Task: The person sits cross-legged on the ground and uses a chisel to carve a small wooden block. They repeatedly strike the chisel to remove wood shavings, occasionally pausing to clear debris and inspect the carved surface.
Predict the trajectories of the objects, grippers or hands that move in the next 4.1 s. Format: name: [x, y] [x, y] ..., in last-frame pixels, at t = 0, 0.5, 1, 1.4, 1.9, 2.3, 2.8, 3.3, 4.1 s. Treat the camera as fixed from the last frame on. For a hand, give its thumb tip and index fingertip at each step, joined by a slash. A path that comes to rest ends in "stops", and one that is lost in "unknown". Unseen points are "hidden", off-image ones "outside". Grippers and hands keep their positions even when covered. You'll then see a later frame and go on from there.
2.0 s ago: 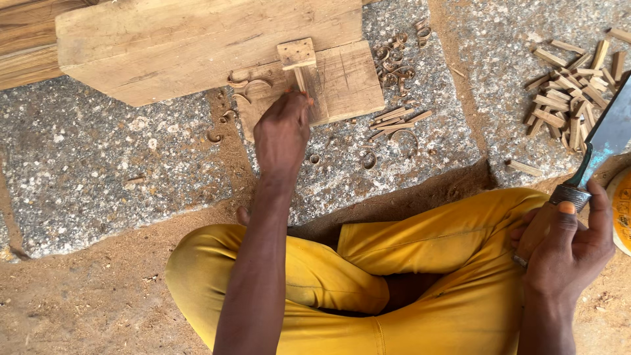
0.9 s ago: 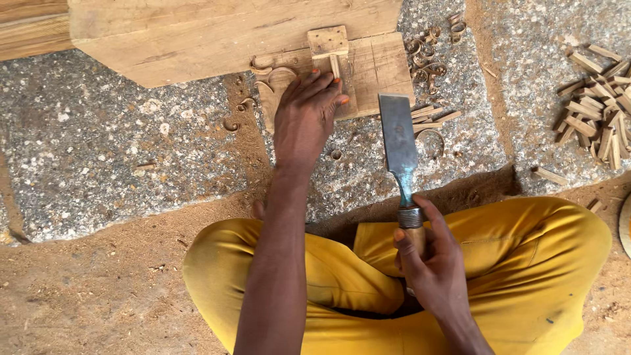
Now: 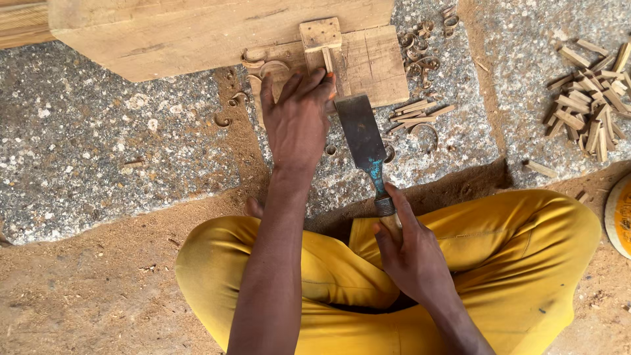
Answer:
wide chisel with wooden handle: [375, 170] [359, 167] [358, 167] [358, 166] [354, 167] [356, 163] [344, 124] [347, 123] [367, 164]
left hand: [322, 95]/[333, 78] [316, 108]/[331, 80] [319, 108]/[329, 79] [318, 106]/[329, 81] [367, 161]/[387, 138] [390, 158]/[419, 148] [378, 118]/[403, 105] [324, 113]/[306, 31] [327, 116]/[324, 57]
right hand: [377, 229]/[389, 185] [363, 227]/[372, 183] [358, 224]/[369, 183] [360, 222]/[368, 182] [359, 219]/[370, 184] [356, 220]/[368, 183] [341, 173]/[344, 153] [348, 174]/[356, 138] [366, 218]/[377, 179]

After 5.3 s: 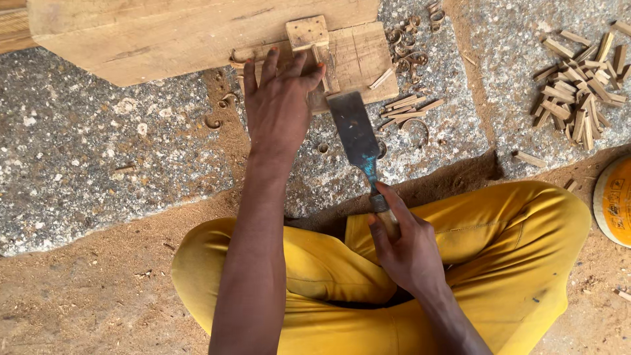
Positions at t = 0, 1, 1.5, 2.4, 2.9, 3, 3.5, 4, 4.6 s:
wide chisel with wooden handle: [369, 167] [353, 162] [351, 155] [326, 115] [318, 100] [316, 110] [319, 122] [329, 124] [430, 133]
thin wooden peg: [319, 65] [319, 63] [319, 61] [303, 44] stops
left hand: [291, 90]/[322, 74] [309, 93]/[320, 71] [314, 92]/[321, 67] [334, 94]/[334, 65] [336, 98]/[331, 69] [330, 104]/[329, 77] [334, 127]/[340, 90] [310, 123]/[275, 51] [319, 132]/[287, 56]
right hand: [372, 220]/[379, 185] [359, 215]/[364, 180] [356, 208]/[362, 168] [314, 172]/[323, 164] [319, 140]/[321, 140] [320, 157]/[325, 160] [324, 168]/[321, 157] [331, 171]/[339, 138] [409, 186]/[435, 143]

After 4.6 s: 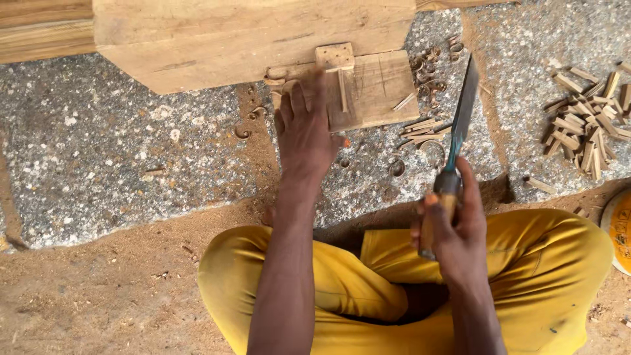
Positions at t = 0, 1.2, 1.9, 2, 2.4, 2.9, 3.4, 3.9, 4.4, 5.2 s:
wide chisel with wooden handle: [455, 150] [375, 163] [360, 141] [359, 134] [380, 130] [395, 153] [396, 152] [397, 155] [392, 154] [382, 170]
thin wooden peg: [343, 91] [345, 75] stops
left hand: [341, 143]/[316, 70] [330, 120]/[342, 79] [356, 124]/[355, 105] [349, 118]/[353, 101] [326, 108]/[326, 75] [333, 108]/[349, 85] [337, 111]/[350, 92] [346, 108]/[348, 97] [340, 104]/[347, 91] [331, 112]/[344, 83]
right hand: [432, 200]/[459, 159] [376, 210]/[385, 172] [361, 186]/[369, 150] [360, 180]/[369, 145] [374, 181]/[381, 146] [389, 197]/[402, 171] [388, 195]/[401, 170] [389, 197]/[402, 170] [388, 200]/[397, 172] [384, 220]/[390, 187]

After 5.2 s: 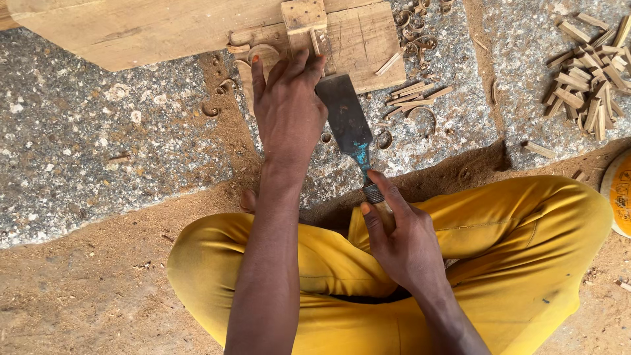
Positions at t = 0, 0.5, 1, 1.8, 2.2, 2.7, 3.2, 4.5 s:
wide chisel with wooden handle: [361, 156] [356, 153] [336, 114] [388, 136] [390, 135] [389, 138] [375, 154] [341, 113]
left hand: [307, 93]/[319, 59] [321, 117]/[327, 94] [327, 102]/[328, 82] [316, 87]/[329, 64] [325, 84]/[331, 64] [323, 78]/[329, 56] [301, 94]/[324, 57] [311, 89]/[331, 57]
right hand: [364, 210]/[371, 173] [355, 205]/[365, 165] [336, 167]/[338, 130] [381, 184]/[398, 148] [381, 184]/[394, 153] [384, 190]/[395, 155] [376, 206]/[383, 169] [338, 162]/[341, 121]

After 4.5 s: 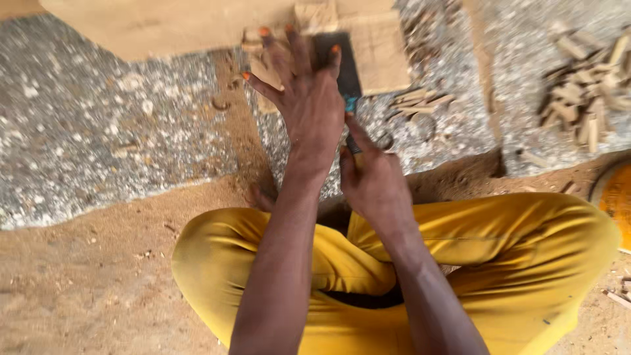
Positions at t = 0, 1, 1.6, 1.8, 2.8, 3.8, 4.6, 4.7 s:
wide chisel with wooden handle: [349, 106] [412, 127] [382, 139] [378, 140] [385, 137] outside [598, 121] [612, 123]
thin wooden peg: hidden hidden [326, 39] [324, 40] [344, 75] [405, 172] [426, 175] [420, 180]
left hand: [320, 83]/[340, 53] [335, 82]/[335, 33] [319, 86]/[334, 54] [317, 92]/[331, 50] [326, 71]/[332, 58] [403, 177]/[408, 169] [424, 186]/[422, 187] [420, 189]/[423, 184]
right hand: [345, 154]/[349, 114] [403, 174]/[411, 147] [379, 186]/[389, 156] [375, 188]/[384, 158] [380, 190]/[392, 150] [604, 199]/outside [580, 171]/[620, 141] [591, 171]/[625, 140]

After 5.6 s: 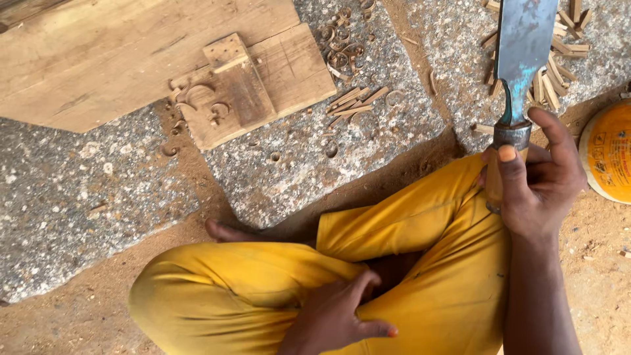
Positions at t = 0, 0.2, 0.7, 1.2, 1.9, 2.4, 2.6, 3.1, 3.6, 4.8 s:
wide chisel with wooden handle: [517, 93] [512, 87] [545, 81] outside outside outside [613, 169] [574, 138] [564, 147] [340, 151]
short square wooden stick: [483, 129] [483, 129] [483, 129] [483, 129] [483, 129] [483, 129] [483, 129] [490, 136] [348, 126] [251, 97]
left hand: [398, 336]/[377, 284] [396, 327]/[368, 290] outside/[372, 291] outside/[411, 320] outside/[397, 351] [444, 282]/[414, 286] [437, 201]/[433, 204] [486, 141]/[484, 126] [356, 131]/[358, 118] [262, 110]/[244, 76]
right hand: [507, 148]/[533, 118] [501, 143]/[526, 114] [542, 143]/[551, 110] outside/[617, 131] outside [619, 208]/outside [568, 210]/[593, 182] [543, 183]/[558, 155] [534, 189]/[549, 167] [346, 193]/[356, 163]

